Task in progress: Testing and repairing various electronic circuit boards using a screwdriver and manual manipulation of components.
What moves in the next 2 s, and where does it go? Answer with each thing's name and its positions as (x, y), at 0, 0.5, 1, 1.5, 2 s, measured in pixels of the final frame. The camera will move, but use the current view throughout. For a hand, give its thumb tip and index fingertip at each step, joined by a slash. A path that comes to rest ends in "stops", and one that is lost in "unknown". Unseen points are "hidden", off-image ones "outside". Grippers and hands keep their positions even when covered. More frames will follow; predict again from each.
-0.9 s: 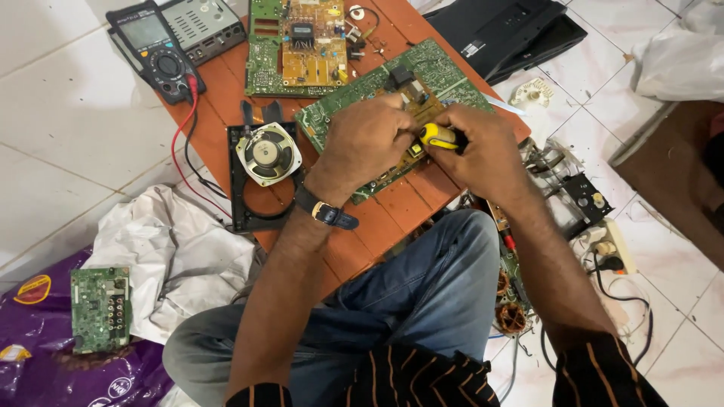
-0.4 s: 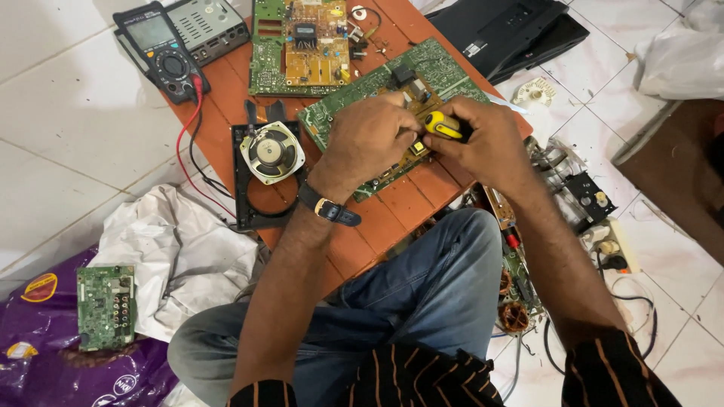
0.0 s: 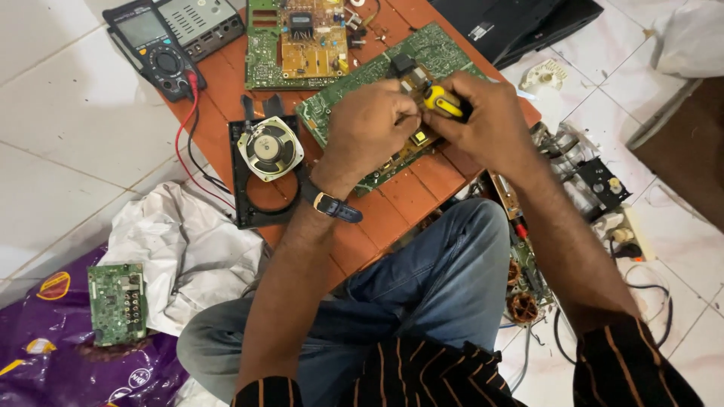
right hand: (430, 119)/(437, 101) (429, 124)/(439, 111) (429, 128)/(441, 116) (429, 130)/(435, 115) (428, 129)/(441, 116)

